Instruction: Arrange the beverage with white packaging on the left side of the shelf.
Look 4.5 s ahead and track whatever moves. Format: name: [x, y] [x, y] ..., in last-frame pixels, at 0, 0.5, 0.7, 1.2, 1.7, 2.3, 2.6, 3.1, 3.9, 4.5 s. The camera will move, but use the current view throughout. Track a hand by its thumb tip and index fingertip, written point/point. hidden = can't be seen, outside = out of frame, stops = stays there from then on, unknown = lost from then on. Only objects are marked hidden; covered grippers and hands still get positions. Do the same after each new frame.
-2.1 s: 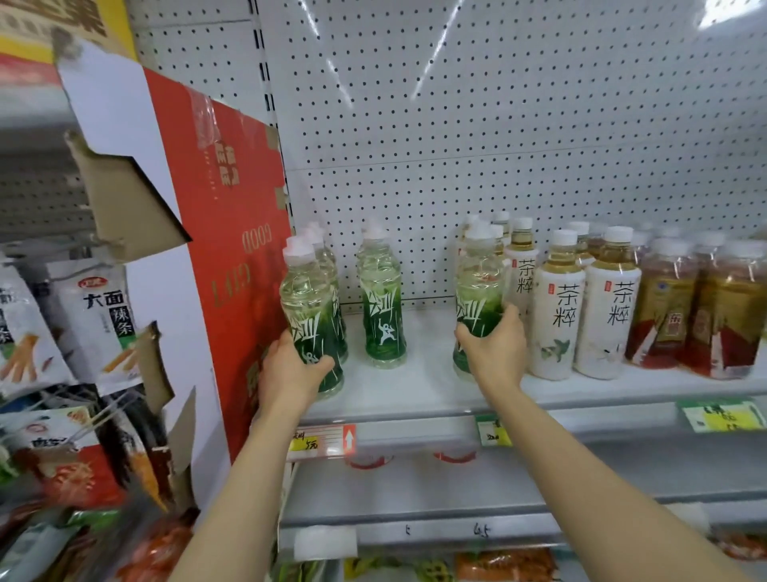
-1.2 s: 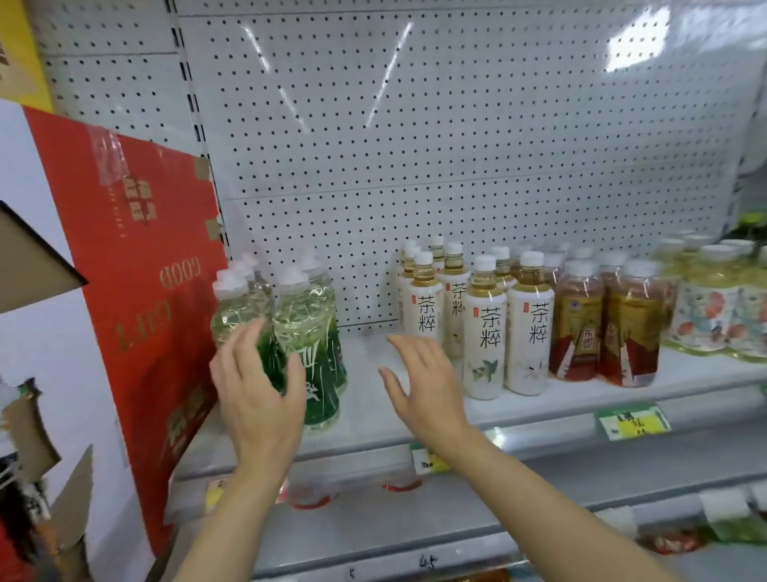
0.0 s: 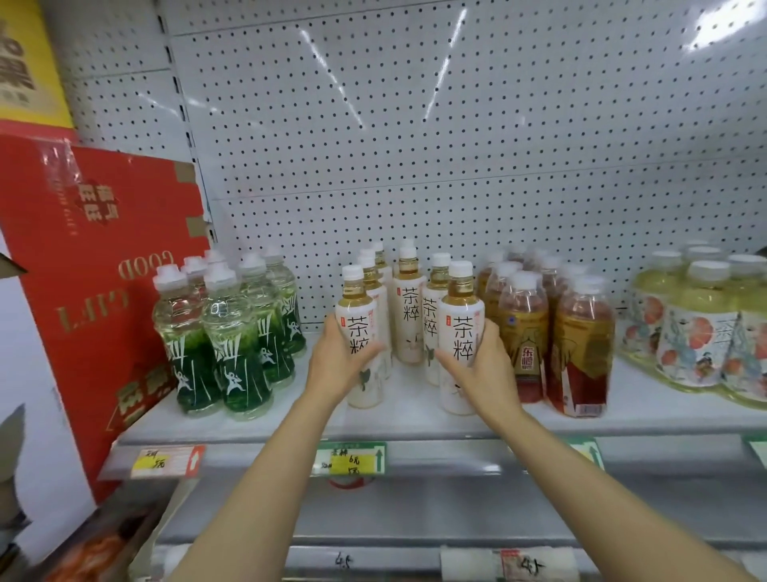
white tea bottle with leaf label: [358, 338] [353, 331] [350, 327] [350, 327] [350, 327] [350, 327] [357, 335] [369, 328] [369, 328] [357, 310]
white tea bottle with pink flower label: [460, 338] [367, 330] [309, 334] [302, 352] [324, 349] [397, 319] [417, 322] [411, 325] [408, 325] [402, 278]
white-label tea bottle: [437, 312] [437, 312] [442, 319] [413, 322] [413, 314] [407, 287] [402, 271] stops
left hand: [383, 342]/[346, 317] [391, 315]/[366, 292] [331, 305]/[298, 286] [325, 328]/[292, 302] [345, 334]/[322, 302] [413, 315]/[381, 278] [383, 362]/[344, 324] [386, 352]/[357, 323] [387, 369]/[379, 328] [454, 314]/[436, 270]
right hand: [435, 350]/[469, 322] [388, 362]/[405, 308] [427, 348]/[473, 313] [387, 340]/[411, 329] [395, 336]/[414, 323] [369, 374]/[401, 324] [397, 365]/[422, 326] [389, 363]/[416, 327] [391, 367]/[414, 319] [510, 341]/[513, 315]

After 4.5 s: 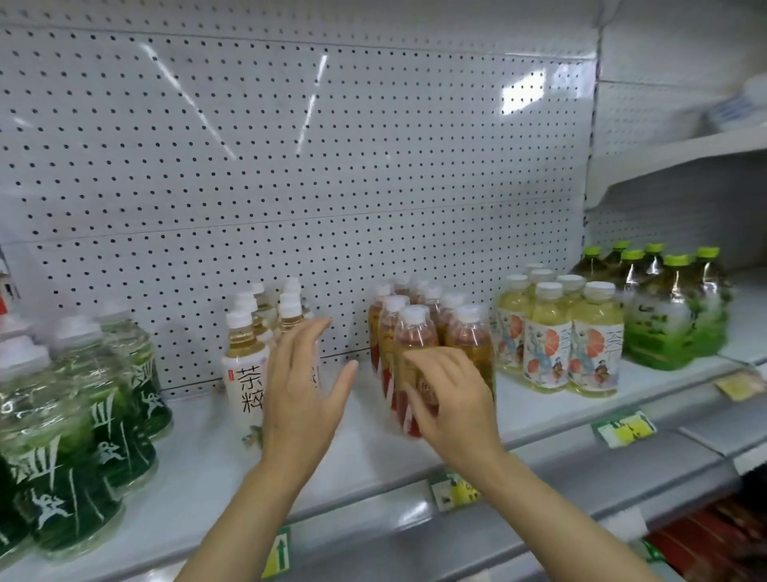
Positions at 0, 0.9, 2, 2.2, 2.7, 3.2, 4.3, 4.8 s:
gold and red energy drink bottle: [393, 330] [393, 330] [393, 330] [393, 330] [393, 330] [393, 330] [393, 330] [390, 311]
gold and red energy drink bottle: hidden hidden [399, 291] [401, 290] [380, 290] [373, 290] [384, 285] [384, 285]
gold and red energy drink bottle: hidden hidden [426, 281] [426, 281] [418, 287] [408, 289] [417, 283] [417, 283]
left hand: [352, 361]/[327, 316] [417, 287]/[415, 299] [403, 272]/[398, 261] [406, 286]/[405, 276] [387, 292]/[380, 279] [373, 289]/[375, 277] [385, 295]/[374, 286] [404, 305]/[388, 296]
right hand: [410, 379]/[410, 352] [461, 339]/[459, 305] [473, 271]/[461, 262] [444, 262]/[437, 253] [417, 288]/[415, 279] [403, 289]/[408, 286] [422, 292]/[426, 287] [456, 300]/[449, 287]

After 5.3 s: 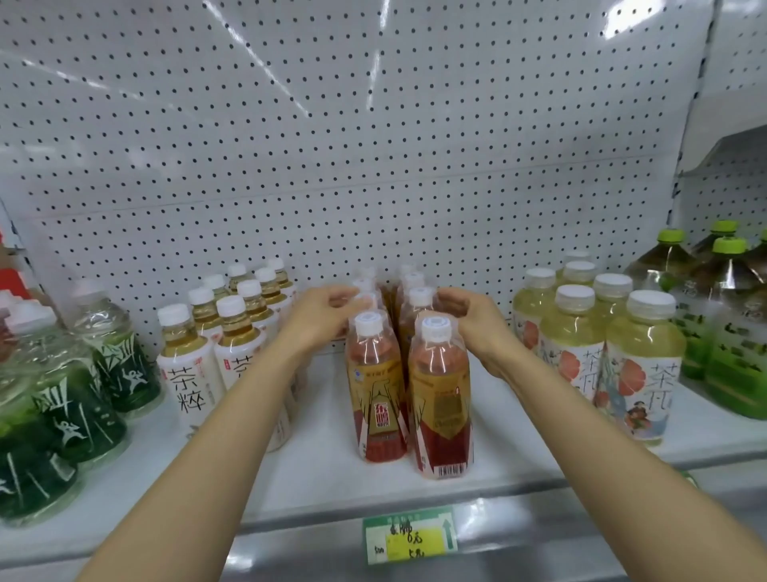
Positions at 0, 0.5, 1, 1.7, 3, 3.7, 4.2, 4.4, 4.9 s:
left hand: [370, 294]/[363, 289] [401, 405]/[363, 368] [393, 416]/[362, 372] [346, 356]/[339, 343] [371, 280]/[365, 271] [376, 263]/[365, 258] [369, 275]/[363, 268] [357, 248]/[355, 263] [316, 339]/[308, 325]
right hand: [421, 316]/[421, 292] [403, 446]/[451, 379] [426, 436]/[454, 378] [470, 364]/[467, 333] [411, 283]/[412, 275] [400, 265]/[408, 255] [406, 269]/[405, 265] [411, 252]/[410, 260] [399, 275]/[398, 265]

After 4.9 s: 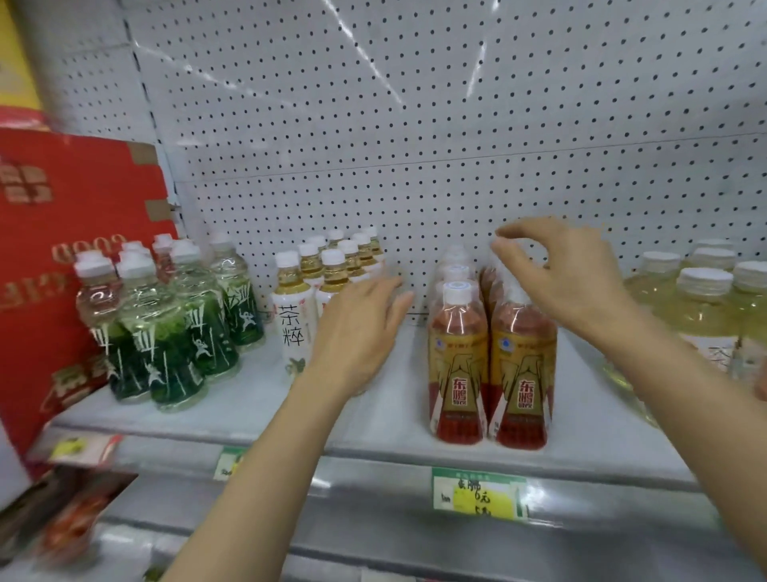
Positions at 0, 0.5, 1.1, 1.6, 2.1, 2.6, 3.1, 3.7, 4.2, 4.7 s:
white tea bottle with leaf label: [295, 318] [295, 318] [290, 336] [278, 340] [271, 344] stops
white tea bottle with pink flower label: [336, 286] [336, 286] [333, 336] [323, 341] [318, 344] stops
white-label tea bottle: [351, 261] [351, 261] [351, 261] [351, 261] [347, 258] [332, 263] [324, 262] stops
white-label tea bottle: [309, 261] [309, 261] [309, 261] [309, 261] [307, 261] [291, 262] [274, 261] stops
white-label tea bottle: hidden hidden hidden hidden hidden [298, 237] [316, 249] [307, 251] [298, 250] [298, 250]
white-label tea bottle: hidden hidden hidden hidden hidden [339, 233] [355, 244] [341, 245] stops
white-label tea bottle: hidden hidden hidden hidden hidden [318, 231] [318, 231] [318, 231] [338, 244] [324, 244]
white-label tea bottle: hidden hidden hidden hidden hidden [344, 224] [344, 224] [344, 224] [366, 240] [354, 244]
left hand: [407, 291]/[399, 282] [305, 338]/[280, 307] [292, 368]/[291, 335] [282, 375]/[285, 340] [308, 239]/[313, 235] [308, 251]/[316, 254] [320, 228]/[319, 224] [320, 246]/[326, 243] [342, 237]/[343, 229] [329, 241]/[334, 236]
right hand: [497, 233]/[496, 227] [336, 356]/[347, 306] [316, 367]/[344, 339] [306, 373]/[339, 344] [342, 253]/[360, 239] [328, 248]/[333, 245] [355, 227]/[371, 221] [341, 242]/[348, 243] [369, 230]/[386, 226] [354, 240]/[364, 256]

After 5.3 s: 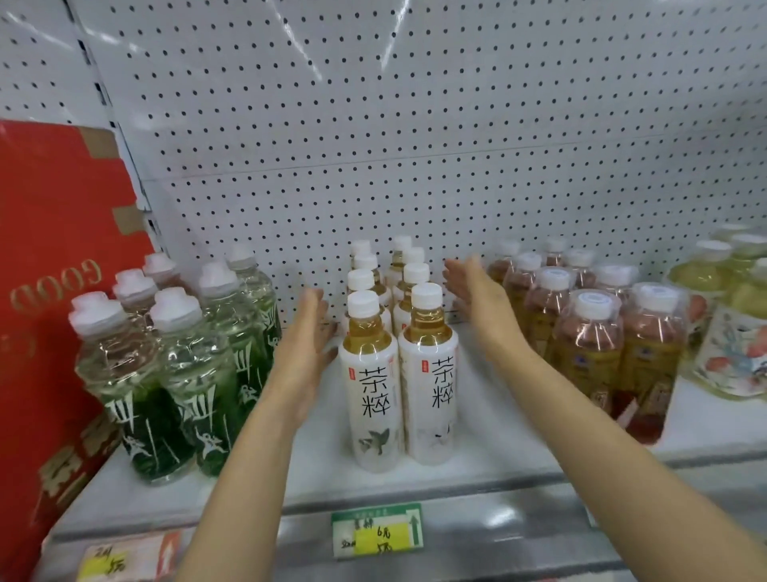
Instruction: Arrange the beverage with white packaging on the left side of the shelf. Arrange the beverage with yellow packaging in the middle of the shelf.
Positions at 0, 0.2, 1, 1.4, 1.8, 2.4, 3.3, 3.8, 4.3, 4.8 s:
white tea bottle with leaf label: [372, 383] [371, 385] [375, 378] [383, 397] [383, 397] [383, 397] [383, 397] [383, 397] hidden hidden
yellow grapefruit tea bottle: [741, 334] [741, 334] [741, 334] [741, 334] [741, 334] [741, 334] outside stops
yellow grapefruit tea bottle: hidden hidden hidden hidden [692, 276] [692, 276] [692, 276] [692, 276] [732, 273] [754, 276]
yellow grapefruit tea bottle: hidden hidden hidden hidden hidden hidden outside outside outside [746, 250]
left hand: [315, 288]/[322, 285] [395, 435]/[357, 370] [387, 432]/[355, 380] [407, 480]/[371, 438] [600, 560]/[573, 508] outside/[746, 342] outside [748, 242]/[696, 225] outside/[737, 262] outside/[733, 224]
right hand: [467, 256]/[446, 261] [425, 406]/[437, 355] [428, 418]/[447, 372] [520, 478]/[521, 438] [745, 557]/[721, 516] outside outside outside outside outside

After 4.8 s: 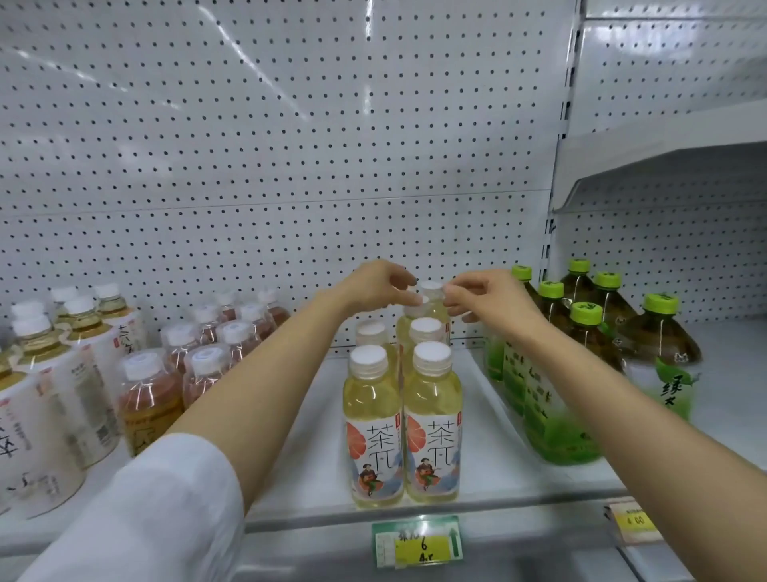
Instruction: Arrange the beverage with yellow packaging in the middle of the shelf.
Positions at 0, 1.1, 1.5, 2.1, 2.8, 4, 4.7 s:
yellow grapefruit tea bottle: [415, 310] [371, 315] stops
yellow grapefruit tea bottle: [434, 296] [414, 315] stops
large green tea bottle: [580, 378] [580, 378] [580, 378] [580, 378] [570, 387] [577, 400] [577, 400]
large green tea bottle: [659, 362] [659, 362] [659, 362] [659, 362] [651, 379] [656, 393] [656, 393]
large green tea bottle: [549, 307] [549, 307] [549, 307] [549, 307] [549, 307] [548, 304] [520, 317]
large green tea bottle: [608, 300] [608, 300] [608, 300] [608, 300] [608, 300] [614, 311] [592, 318]
left hand: [423, 301]/[415, 284] [383, 311]/[382, 308] [391, 280]/[391, 279] [633, 420]/[570, 341] [600, 403]/[555, 335] [564, 295]/[540, 306] [525, 273]/[519, 270]
right hand: [444, 285]/[441, 285] [400, 314]/[418, 312] [430, 301]/[440, 302] [697, 386]/[737, 338] [671, 403]/[682, 334] [616, 289]/[602, 280] [571, 289]/[562, 276]

